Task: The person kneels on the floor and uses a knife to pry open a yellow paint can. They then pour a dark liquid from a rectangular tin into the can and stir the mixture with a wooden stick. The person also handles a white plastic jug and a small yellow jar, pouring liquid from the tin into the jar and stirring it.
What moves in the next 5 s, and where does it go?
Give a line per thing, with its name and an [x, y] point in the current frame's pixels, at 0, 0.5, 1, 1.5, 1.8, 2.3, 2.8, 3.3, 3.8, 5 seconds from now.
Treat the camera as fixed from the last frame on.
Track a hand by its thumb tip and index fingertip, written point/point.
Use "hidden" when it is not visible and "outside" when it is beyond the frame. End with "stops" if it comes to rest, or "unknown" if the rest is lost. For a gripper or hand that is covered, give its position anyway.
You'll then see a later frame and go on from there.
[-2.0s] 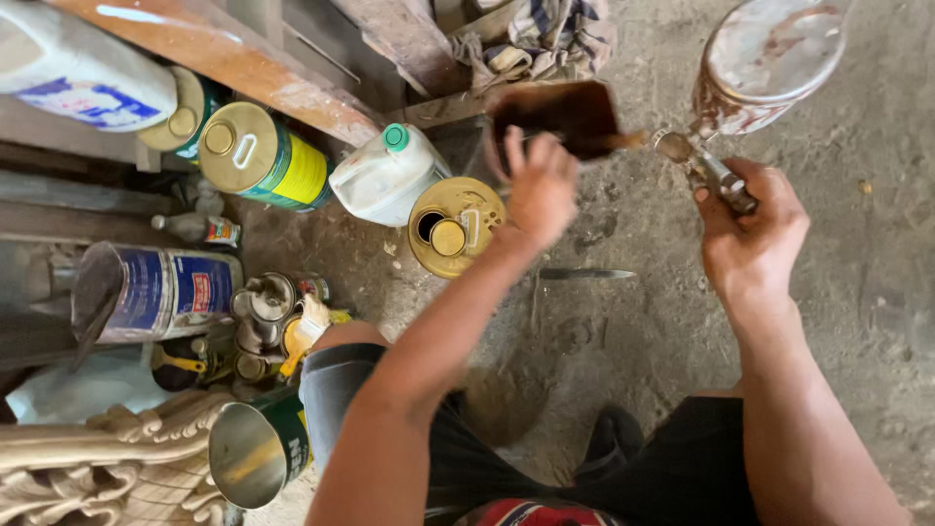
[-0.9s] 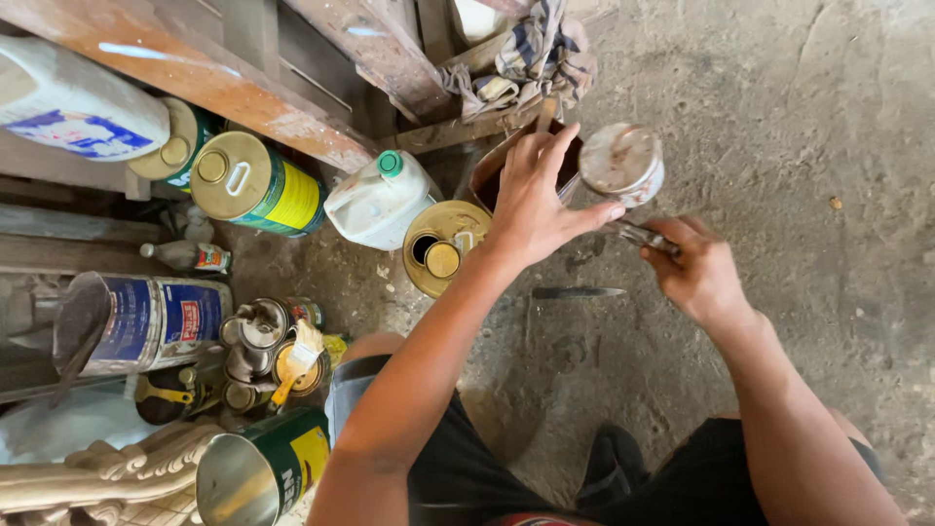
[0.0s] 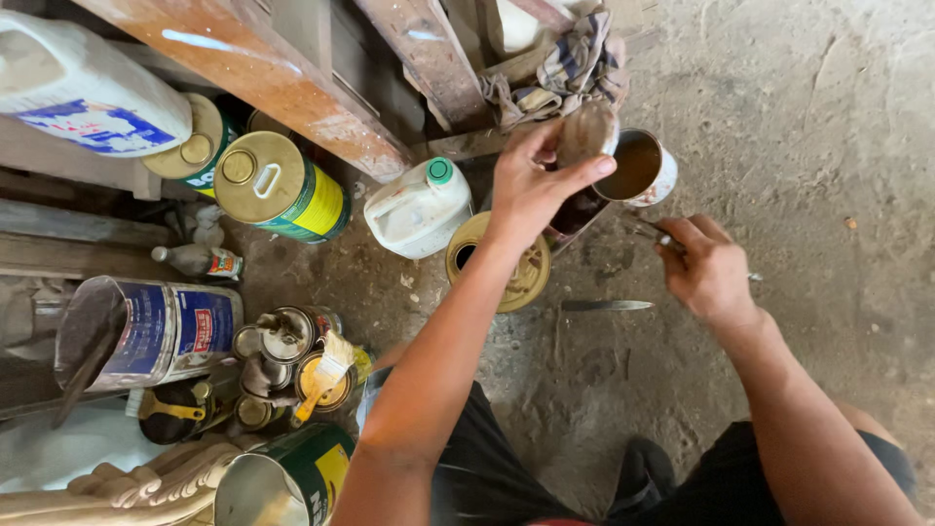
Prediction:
metal spray gun with cup: [643, 197] [660, 199] [657, 165] [650, 185] [656, 219] [698, 234] [665, 134] [638, 113] [650, 94] [650, 94]
round spray gun cup lid: [587, 136] [553, 142] [546, 148] [558, 153] [617, 174] [687, 192] [657, 95] [637, 68] hidden [655, 67]
small round gold cap: [484, 269] [484, 269] [484, 269] [484, 269] [484, 269] [484, 269] [484, 269] [484, 269] [509, 319] [538, 351]
left hand: [607, 173]/[567, 129] [580, 171]/[535, 130] [578, 177]/[527, 135] [587, 185]/[539, 128] [639, 210]/[601, 142] [699, 256]/[657, 136] [530, 234]/[487, 190] [503, 302]/[459, 279] [520, 334]/[494, 301] [515, 288]/[499, 275]
right hand: [661, 246]/[661, 227] [699, 249]/[686, 231] [672, 213]/[680, 192] [685, 232]/[676, 216] [689, 267]/[682, 239] [723, 280]/[716, 256] [673, 172]/[674, 156] [652, 156]/[660, 128] [721, 131]/[730, 92] [603, 172]/[603, 137]

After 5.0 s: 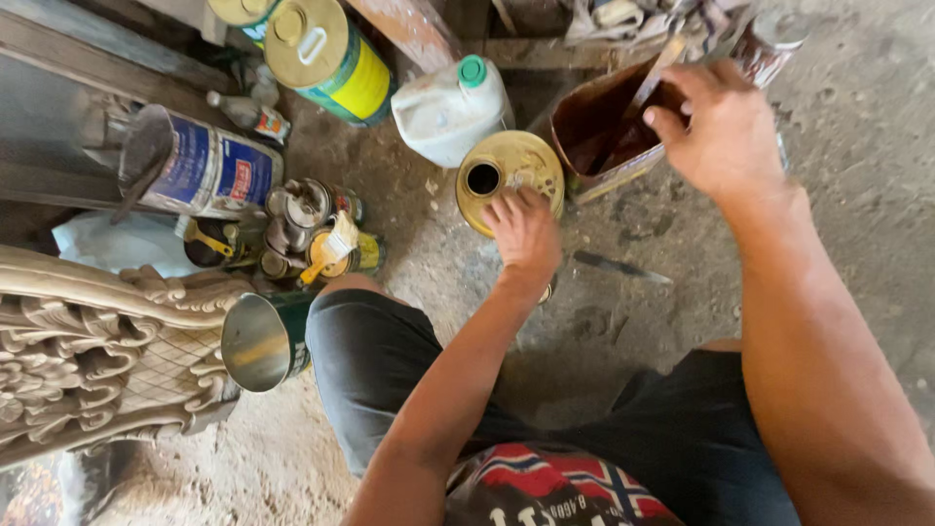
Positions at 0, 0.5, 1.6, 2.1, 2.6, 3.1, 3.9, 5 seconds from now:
green and yellow can with stained gold top: [511, 183] [506, 194] [782, 148] [786, 157] [799, 147] [808, 138] [782, 124] [641, 79]
left hand: [536, 218]/[524, 199] [539, 229]/[505, 188] [819, 157]/[754, 133] [754, 135]/[703, 132] [750, 122]/[704, 114] [736, 121]/[710, 149] [667, 100]/[629, 128] [577, 75]/[600, 82]
right hand: [655, 118]/[669, 79] [675, 119]/[691, 75] outside/[927, 206] outside outside outside [911, 109]/[917, 98] [743, 18]/[733, 22]

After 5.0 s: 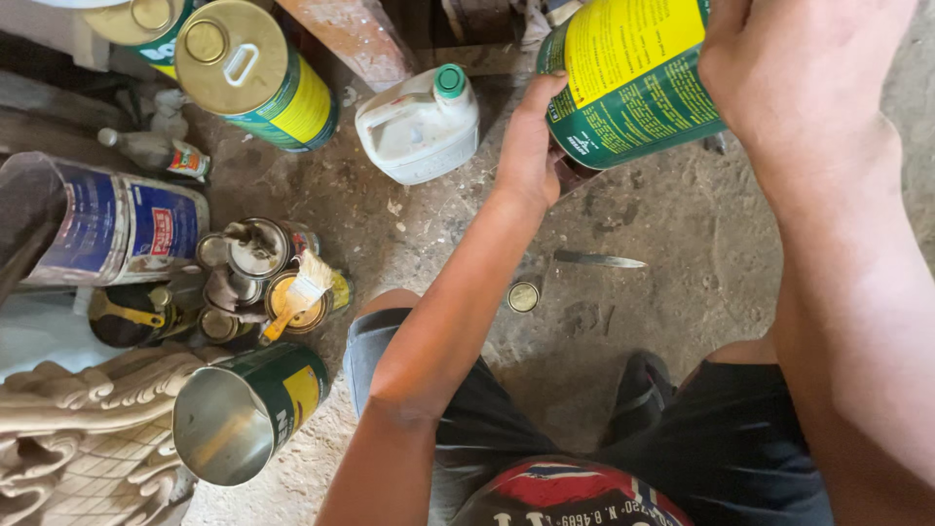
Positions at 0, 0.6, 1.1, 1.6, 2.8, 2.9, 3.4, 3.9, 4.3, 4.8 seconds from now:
green and yellow can with stained gold top: [643, 73] [639, 88] [635, 89] [708, 162] [403, 220] [402, 222] [408, 214] [238, 210] [101, 170] [163, 172]
small round gold cap: [522, 297] [522, 297] [522, 297] hidden [420, 192] [395, 193] [404, 184] [190, 182] [39, 155] [119, 150]
left hand: [557, 74]/[574, 77] [557, 83]/[578, 86] [557, 75]/[574, 72] [697, 179]/[634, 103] [409, 264]/[413, 236] [407, 267]/[408, 238] [410, 263]/[417, 235] [298, 303]/[250, 254] [167, 197]/[67, 168] [234, 209]/[165, 180]
right hand: [771, 1]/[762, 7] [757, 11]/[746, 26] [788, 32]/[781, 46] [765, 159]/[764, 170] [433, 216]/[408, 173] [412, 213]/[387, 179] [420, 199]/[406, 193] [482, 164]/[462, 137] [412, 236]/[381, 206] [346, 254]/[300, 220]

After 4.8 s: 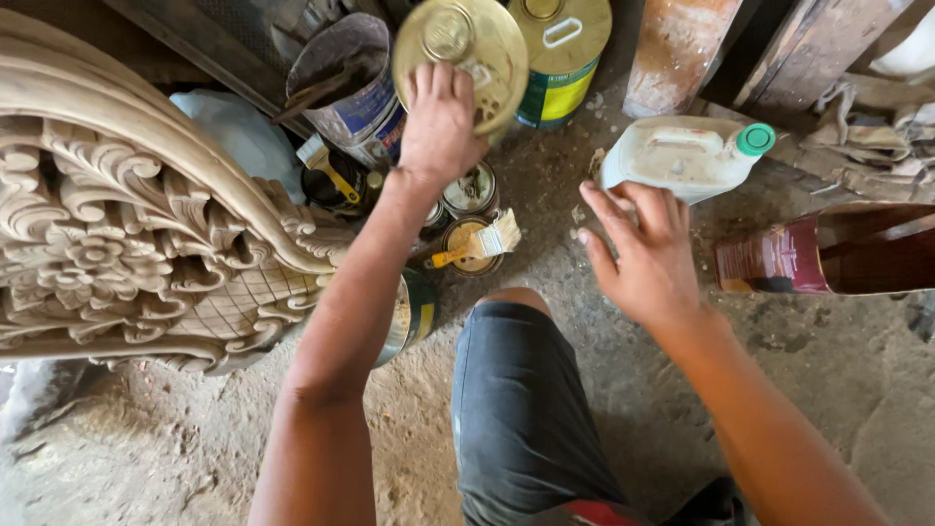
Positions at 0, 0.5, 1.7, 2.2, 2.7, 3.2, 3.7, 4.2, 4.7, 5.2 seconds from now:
green and yellow can with stained gold top: [460, 70] [463, 102] stops
green and yellow can with clean gold top: [558, 51] [558, 51] [605, 223] [713, 348] [716, 339] [693, 319] [665, 329] [693, 314] [707, 318] [699, 319]
small round gold cap: [447, 32] [463, 63] stops
small round gold cap: [541, 4] [541, 4] [553, 194] [708, 329] [711, 309] [686, 267] [647, 274] [690, 279] [722, 305] [724, 310]
metal knife: [749, 394] [749, 394] [749, 394] [749, 394] [749, 394] [749, 394] [749, 394] [749, 394] [782, 405] [825, 419]
left hand: [480, 133]/[460, 77] [550, 111]/[533, 42] [598, 261]/[583, 214] [619, 343]/[652, 346] [646, 385]/[672, 347] [672, 374]/[648, 334] [669, 358]/[634, 275] [652, 379]/[659, 329] [644, 360]/[670, 331] [709, 325]/[707, 284]
right hand: [587, 235]/[589, 185] [662, 263]/[665, 220] [816, 359]/[826, 319] [852, 391]/[851, 393] [689, 350]/[689, 365] [722, 327]/[687, 330] [707, 318]/[695, 330] [672, 344]/[675, 343] [692, 378]/[698, 369] [758, 338]/[765, 333]

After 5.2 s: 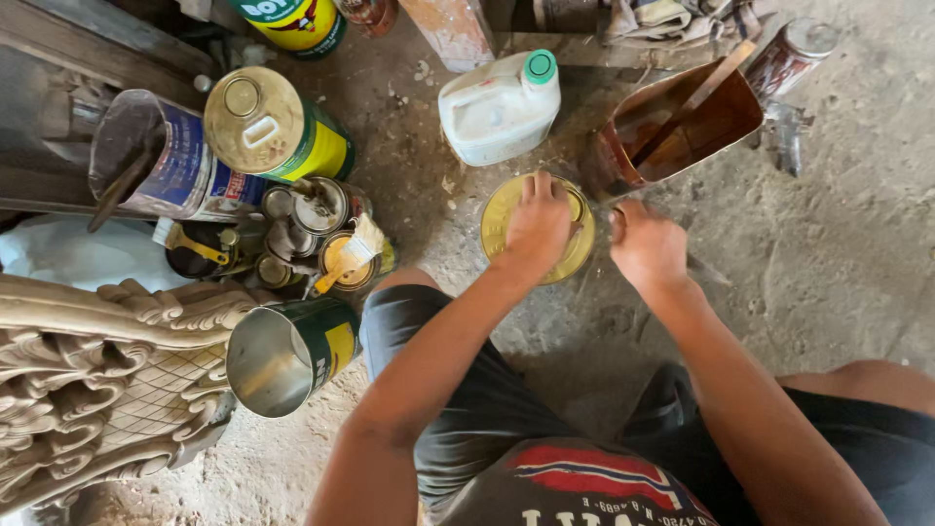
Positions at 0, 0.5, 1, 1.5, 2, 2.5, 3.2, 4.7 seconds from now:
small round gold cap: [570, 207] hidden hidden hidden hidden hidden [557, 213] [604, 292]
metal knife: [690, 263] [674, 253] [668, 244] [608, 208] [603, 206] [600, 214] [633, 238] [642, 272]
left hand: [573, 224]/[555, 190] [564, 214]/[561, 197] [566, 211]/[562, 197] [567, 209]/[559, 191] [564, 208]/[559, 191] [570, 222]/[565, 197] [560, 233]/[558, 190] [524, 266]/[542, 250]
right hand: [618, 216]/[623, 208] [606, 214]/[610, 211] [596, 202]/[606, 204] [598, 199]/[604, 202] [594, 202]/[602, 204] [593, 206]/[597, 219] [595, 205]/[603, 207] [754, 211]/[740, 181]

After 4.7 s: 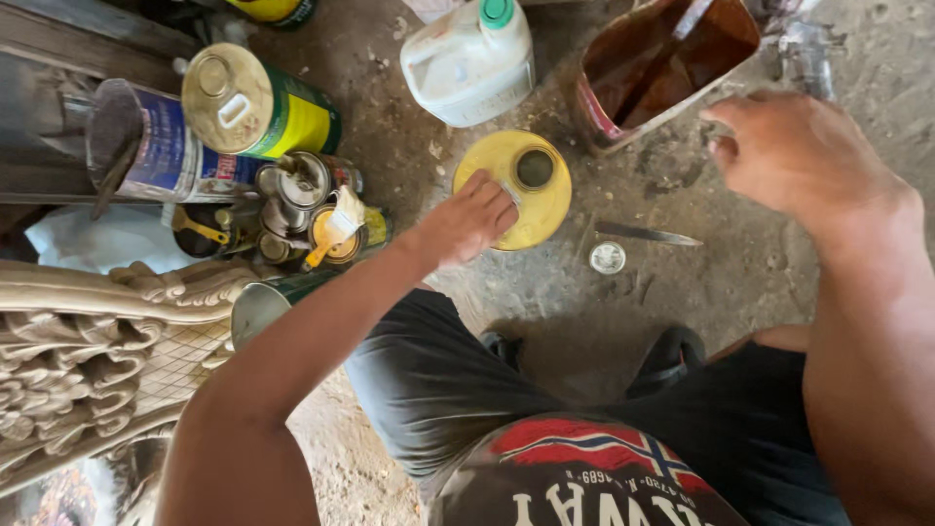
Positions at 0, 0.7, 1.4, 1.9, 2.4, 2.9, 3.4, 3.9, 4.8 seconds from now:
green and yellow can with clean gold top: [511, 190] [587, 219] [757, 123] [753, 121] [751, 122] [751, 119] [750, 116] [760, 114] [762, 81]
left hand: [497, 228]/[513, 211] [619, 298]/[605, 244] [809, 176]/[769, 134] [803, 98]/[749, 89] [802, 93]/[746, 95] [795, 92]/[741, 87] [795, 86]/[742, 81] [793, 88]/[740, 75] [818, 94]/[807, 72]
right hand: [723, 147]/[709, 116] [723, 206]/[712, 178] [811, 175]/[817, 161] [901, 98]/[866, 139] [897, 97]/[875, 145] [895, 91]/[874, 143] [892, 95]/[878, 148] [912, 98]/[884, 141] [891, 93]/[841, 117]

